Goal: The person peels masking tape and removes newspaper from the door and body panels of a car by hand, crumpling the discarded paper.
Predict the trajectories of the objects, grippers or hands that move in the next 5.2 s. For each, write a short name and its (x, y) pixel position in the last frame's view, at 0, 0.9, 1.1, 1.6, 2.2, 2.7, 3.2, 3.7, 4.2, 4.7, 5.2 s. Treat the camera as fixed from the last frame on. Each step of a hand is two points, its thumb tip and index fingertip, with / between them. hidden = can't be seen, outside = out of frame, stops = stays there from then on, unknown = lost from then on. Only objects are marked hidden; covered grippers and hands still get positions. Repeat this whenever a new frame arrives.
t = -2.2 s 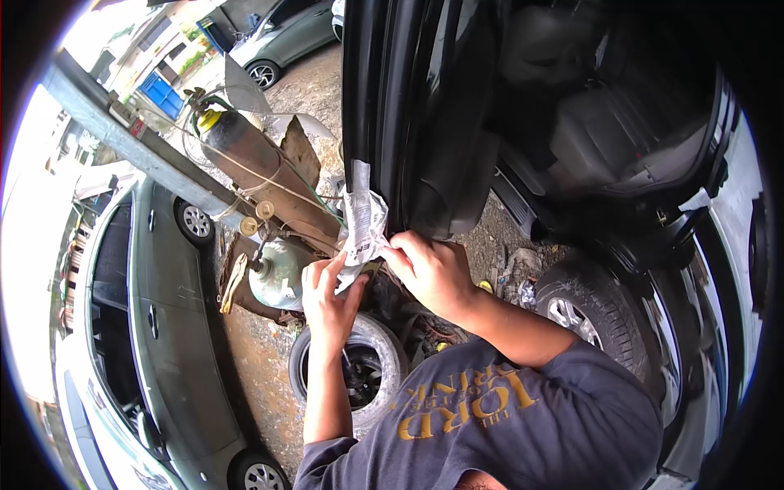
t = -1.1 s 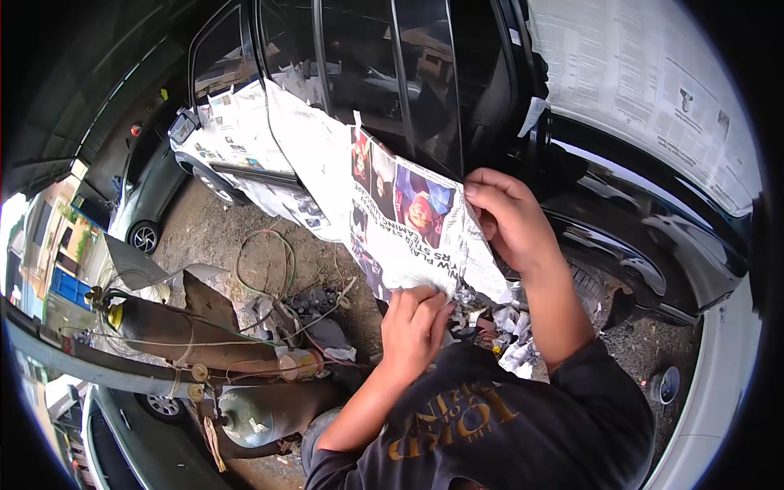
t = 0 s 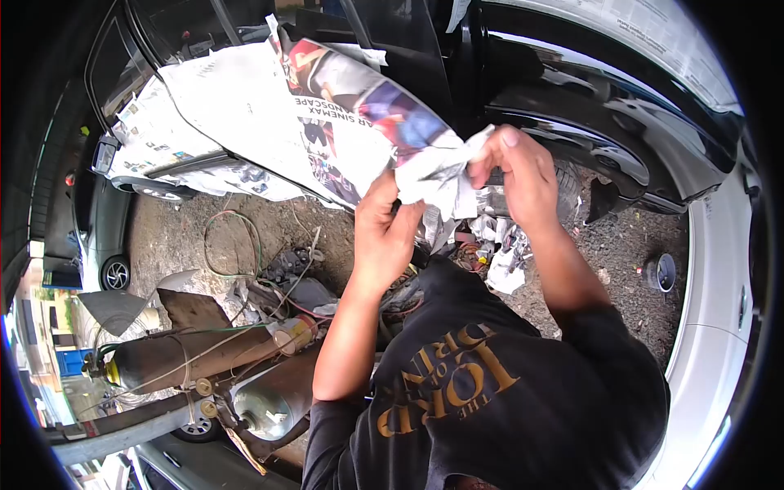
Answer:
newspaper sheet with colour photos: (374, 129) (315, 188) (304, 185) (236, 206) (271, 186) (321, 150) (314, 86) (253, 52) (264, 67) (267, 131) (284, 167)
black car rear door: (325, 55) (372, 84) (372, 84) (362, 92) (362, 105) (357, 37) (348, 30) (285, 22) (309, 0) stops
left hand: (412, 204)/(420, 173) (405, 271)/(394, 244) (374, 262)/(367, 245) (327, 253)/(322, 246) (269, 246)/(268, 239) (252, 244)/(255, 227) (309, 177)/(307, 174) (244, 95)/(244, 80) (233, 97)/(225, 93) (230, 125)/(235, 126) (272, 142)/(286, 131)
right hand: (487, 143)/(474, 154) (401, 282)/(402, 273) (417, 304)/(412, 281) (433, 161)/(429, 157) (397, 226)/(374, 221) (434, 139)/(428, 122) (385, 99)/(392, 79) (263, 109)/(264, 94) (308, 128)/(307, 119) (426, 121)/(436, 115) (400, 129)/(403, 131)

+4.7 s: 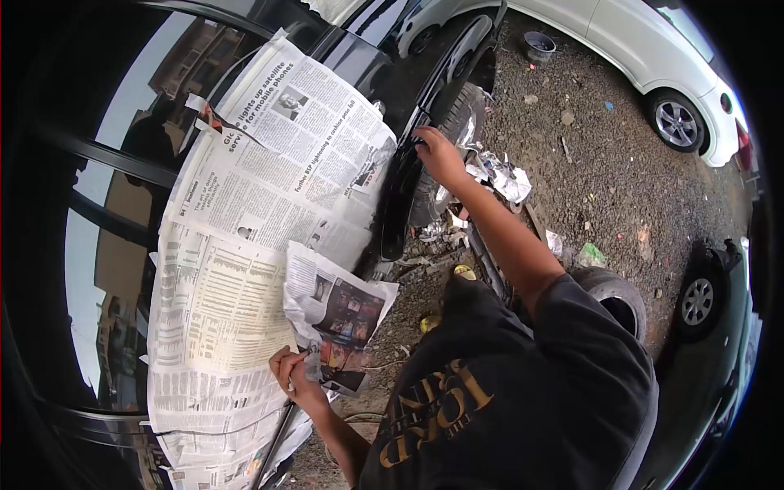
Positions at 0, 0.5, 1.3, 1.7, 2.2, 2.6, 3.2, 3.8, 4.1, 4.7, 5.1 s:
newspaper sheet with colour photos: (337, 318) (405, 311) (420, 260) (412, 295) (415, 298) (418, 297) (426, 303) (416, 328) (395, 333) (431, 314) (405, 325)
left hand: (301, 363)/(305, 358) (363, 314)/(363, 289) (393, 228)/(397, 219) (385, 284)/(386, 280) (395, 299)/(387, 291) (405, 296)/(393, 286) (394, 282)/(395, 280) (404, 330)/(401, 326) (387, 349)/(379, 346) (427, 333)/(423, 334) (385, 298)/(375, 294)
right hand: (418, 146)/(417, 134) (406, 179)/(407, 178) (412, 230)/(399, 228) (406, 180)/(403, 176) (401, 148)/(401, 158) (401, 159)/(401, 166) (412, 278)/(416, 283) (385, 244)/(388, 244) (373, 259)/(374, 264) (388, 261)/(389, 263) (398, 285)/(397, 283)

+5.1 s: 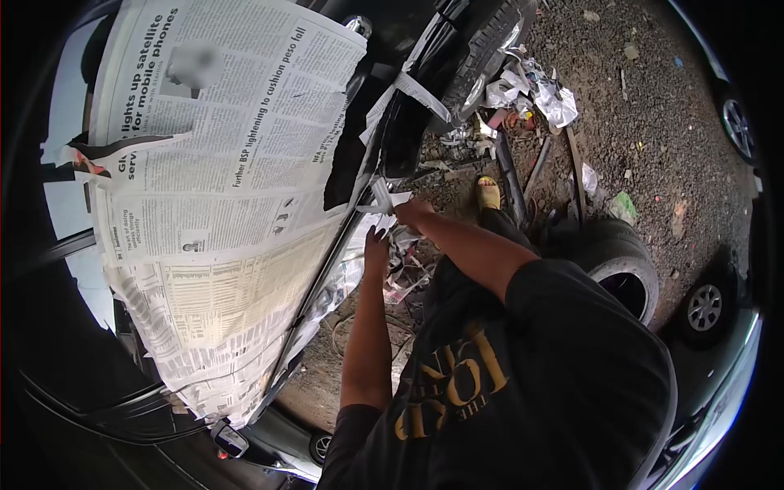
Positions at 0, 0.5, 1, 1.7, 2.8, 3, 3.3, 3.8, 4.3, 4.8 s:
newspaper sheet with colour photos: (407, 267) (435, 259) (423, 276) (422, 296) (491, 209) (529, 163) hidden hidden hidden hidden
torn newspaper strip with tape: (392, 98) (392, 98) (392, 98) (392, 98) (392, 98) (392, 98) (392, 98) (392, 98) (385, 118) (379, 141)
left hand: (387, 236)/(377, 226) (429, 238)/(429, 243) (410, 264)/(415, 263) (411, 273)/(429, 266) (416, 287)/(403, 257) (397, 266)/(387, 246) (374, 219)/(346, 207) (370, 184)/(343, 182) (375, 173)/(375, 174) (378, 193)/(365, 187)
right hand: (404, 220)/(404, 214) (429, 267)/(424, 257) (427, 281)/(420, 275) (412, 279)/(421, 268) (494, 208)/(498, 187) (510, 155)/(516, 134) (408, 107)/(411, 87) (430, 117)/(430, 111) (384, 157)/(393, 153) (378, 127)/(380, 122)

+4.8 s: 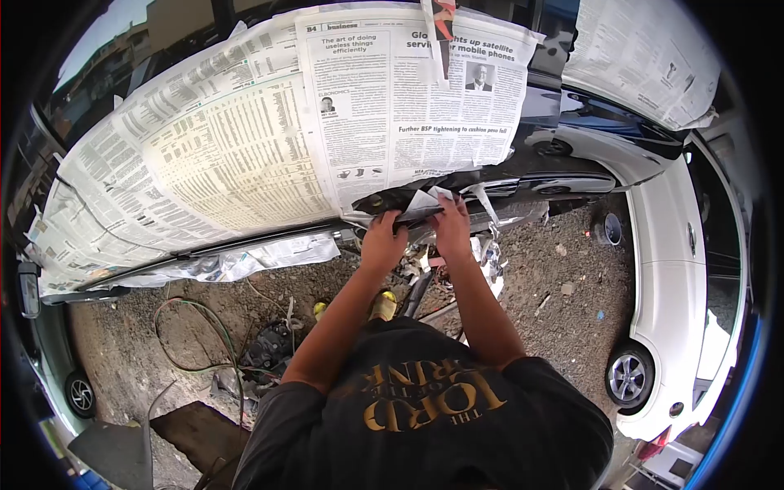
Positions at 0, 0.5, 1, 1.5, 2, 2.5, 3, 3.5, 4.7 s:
newspaper sheet with satellite headline: (410, 100) (410, 100) (410, 100) (410, 100) (410, 100) (410, 100) (410, 100) (402, 90) (361, 142)
torn newspaper strip with tape: (429, 201) (363, 237) (348, 245) (359, 244) (354, 245) (311, 228) (228, 316) (283, 319) hidden
left hand: (402, 225)/(397, 215) (355, 260)/(356, 252) (345, 264)/(343, 260) (357, 261)/(355, 259) (350, 264)/(348, 257) (318, 240)/(314, 246) (160, 347)/(218, 293) (258, 315)/(236, 310) (344, 203)/(319, 140)
right hand: (444, 195)/(444, 193) (468, 198)/(491, 197) (497, 194)/(497, 195) (477, 190)/(487, 192) (525, 199)/(524, 200) (520, 189)/(519, 191) (501, 188)/(495, 186) (532, 66)/(543, 71) (352, 234)/(364, 218)

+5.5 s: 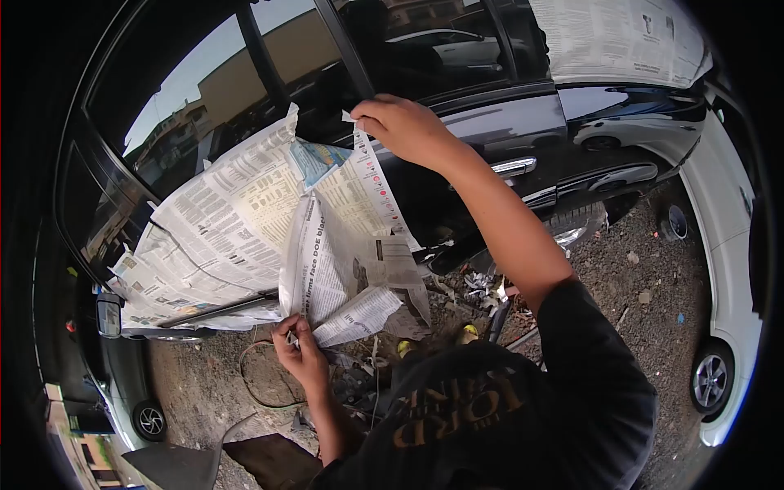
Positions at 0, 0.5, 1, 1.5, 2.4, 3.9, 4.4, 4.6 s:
newspaper sheet with satellite headline: (343, 276) (343, 278) (353, 275) (322, 299) (293, 297) (276, 312) stops
left hand: (300, 323)/(297, 318) (313, 330)/(304, 323) (329, 286)/(327, 269) (304, 293)/(301, 284) (283, 293)/(288, 281) (283, 305)/(280, 304) (278, 310)/(275, 302) (285, 317)/(281, 305)
right hand: (370, 121)/(366, 116) (363, 126)/(343, 125) (360, 301)/(350, 289) (440, 257)/(436, 259) (440, 271)/(437, 274) (422, 257)/(426, 253) stops

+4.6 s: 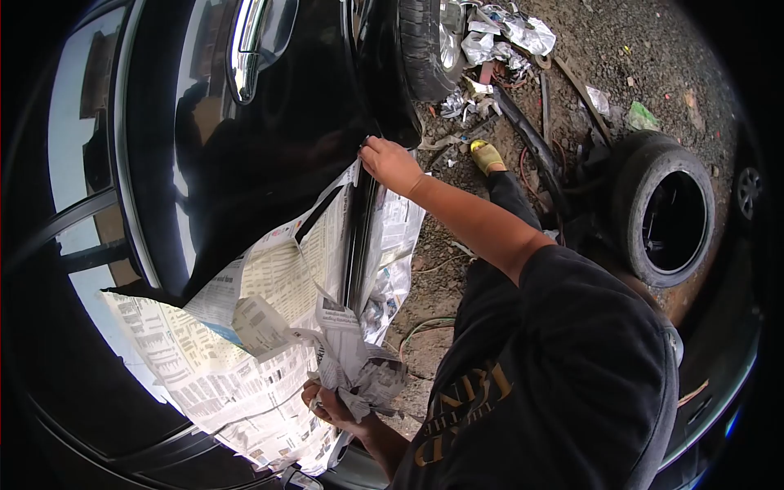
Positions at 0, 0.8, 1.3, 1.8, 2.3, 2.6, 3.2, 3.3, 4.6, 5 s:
newspaper sheet with satellite headline: (355, 361) (364, 356) (366, 357) (364, 358) (365, 355) (363, 342) (390, 313) (386, 318) (402, 270) (415, 256)
yellowed newspaper sheet with tables: (239, 341) (239, 341) (239, 341) (239, 341) (239, 341) (234, 330) (235, 343) (223, 353) stops
left hand: (340, 391)/(324, 386) (346, 379)/(337, 372) (355, 381)/(330, 380) (356, 386)/(330, 385) (324, 378)/(318, 359) (336, 348)/(335, 333) (345, 304)/(345, 290) (344, 312)/(343, 299) (338, 239)/(345, 224) (348, 238)/(360, 216)
right hand: (365, 161)/(366, 155) (368, 164)/(372, 160) (362, 154)/(364, 159) (361, 149)/(366, 158) (366, 163)/(366, 155) (368, 177)/(371, 170) (404, 312)/(400, 306) (408, 288)/(401, 288) (351, 237)/(356, 232) (357, 229)/(365, 225)

